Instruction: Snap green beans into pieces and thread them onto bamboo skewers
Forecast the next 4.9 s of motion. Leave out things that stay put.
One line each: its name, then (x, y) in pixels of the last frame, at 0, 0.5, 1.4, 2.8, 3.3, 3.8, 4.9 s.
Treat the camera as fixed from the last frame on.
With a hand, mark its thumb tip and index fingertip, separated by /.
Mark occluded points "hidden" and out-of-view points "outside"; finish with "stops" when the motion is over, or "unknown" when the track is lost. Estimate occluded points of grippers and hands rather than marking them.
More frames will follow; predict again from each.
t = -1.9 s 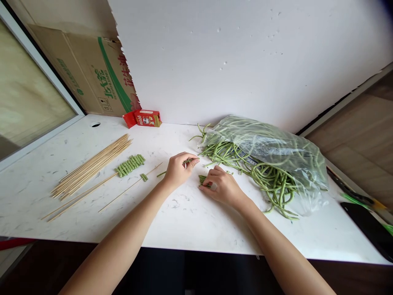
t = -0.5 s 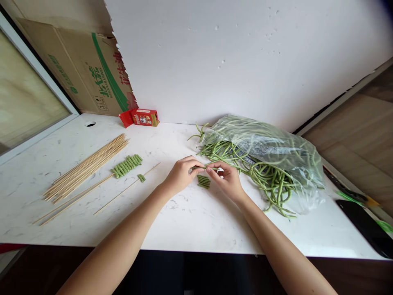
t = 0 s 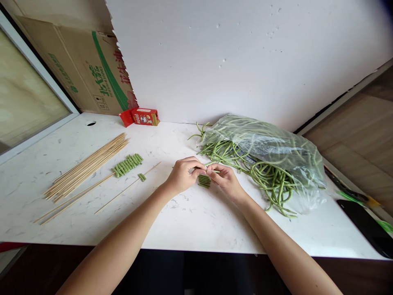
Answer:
long green bean: (200, 168) (199, 168) (199, 167) (187, 163) (186, 162) (197, 166) (202, 167)
left hand: (205, 168)/(207, 171) (204, 168)/(207, 172) (200, 165)/(204, 169) (196, 160)/(198, 162) (197, 160)/(198, 161) (203, 167)/(206, 165) (204, 169)/(206, 169)
right hand: (208, 171)/(206, 173) (208, 173)/(207, 177) (206, 171)/(206, 168) (202, 177)/(201, 174) (199, 190)/(198, 186) (207, 170)/(205, 171) (207, 169)/(206, 171)

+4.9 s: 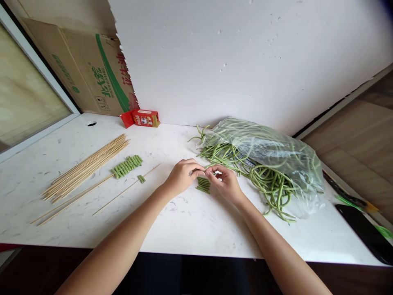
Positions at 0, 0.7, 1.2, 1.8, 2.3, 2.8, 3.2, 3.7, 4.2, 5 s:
long green bean: (201, 170) (202, 171) (189, 166) (189, 165) (197, 166) (203, 167) (202, 168) (203, 171) (202, 172) (198, 167)
left hand: (204, 171)/(206, 171) (202, 170)/(205, 174) (199, 165)/(201, 169) (198, 163)/(200, 163) (199, 165)/(203, 165) (203, 170)/(205, 161) (202, 167)/(205, 167) (201, 169)/(203, 171) (200, 169)/(204, 173) (199, 167)/(205, 154)
right hand: (207, 172)/(206, 173) (209, 173)/(209, 181) (215, 173)/(218, 181) (206, 173)/(207, 171) (206, 169)/(204, 173) (209, 167)/(207, 169) (207, 170)/(206, 166) (205, 172)/(204, 174) (208, 174)/(207, 180) (201, 174)/(201, 173)

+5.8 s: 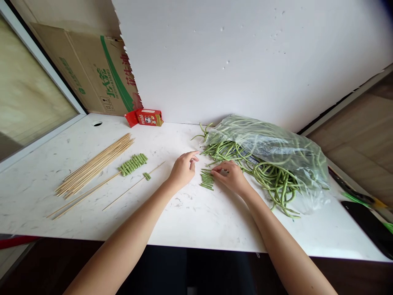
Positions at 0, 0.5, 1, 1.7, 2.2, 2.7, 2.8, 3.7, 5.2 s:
bamboo skewer with two bean pieces: (134, 185) (134, 185) (134, 185) (134, 186) (136, 183) (145, 186) (146, 185) (144, 185) (150, 187)
left hand: (192, 162)/(200, 151) (192, 160)/(197, 152) (161, 165)/(163, 157) (126, 193)/(128, 188) (132, 188)/(134, 190) (139, 192)/(142, 193) (138, 193)/(141, 193) (136, 195)/(139, 194) (141, 197)/(144, 194)
right hand: (212, 171)/(212, 173) (217, 164)/(213, 174) (217, 164)/(217, 171) (214, 174)/(211, 175) (214, 174)/(212, 175) (213, 174)/(212, 175) (213, 173)/(212, 174) (188, 160)/(189, 159) (185, 166)/(182, 163)

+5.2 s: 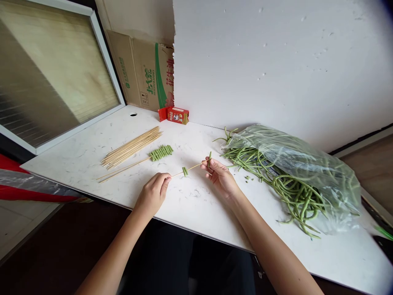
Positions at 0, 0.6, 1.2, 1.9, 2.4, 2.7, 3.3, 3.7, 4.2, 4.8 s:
right hand: (211, 161)/(207, 159) (210, 161)/(205, 161) (208, 162)/(206, 163) (207, 163)/(204, 167) stops

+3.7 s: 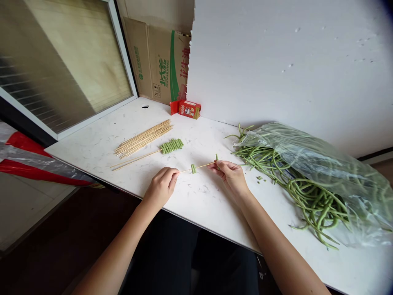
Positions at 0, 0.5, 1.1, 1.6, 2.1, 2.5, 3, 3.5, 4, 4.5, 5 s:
right hand: (217, 161)/(214, 164) (219, 162)/(215, 163) (218, 162)/(215, 164) (225, 158)/(217, 163) (218, 163)/(216, 163) (218, 162)/(217, 162) (220, 161)/(218, 161) (223, 159)/(219, 160) stops

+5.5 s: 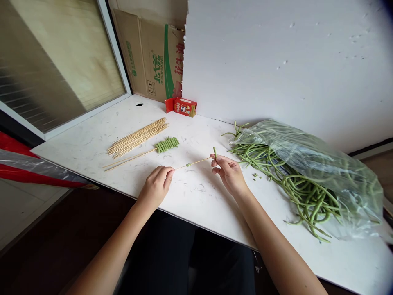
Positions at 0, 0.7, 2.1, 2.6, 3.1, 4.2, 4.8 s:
left hand: (172, 174)/(175, 173) (172, 174)/(175, 173) (172, 175)/(176, 173) (172, 176)/(176, 173) (172, 175)/(176, 173) (167, 174)/(175, 173) (164, 175)/(172, 176)
right hand: (218, 157)/(213, 165) (215, 158)/(214, 168) (215, 159)/(214, 169) (214, 159)/(213, 170) (217, 158)/(212, 165) (215, 162)/(215, 159) (211, 164)/(212, 164)

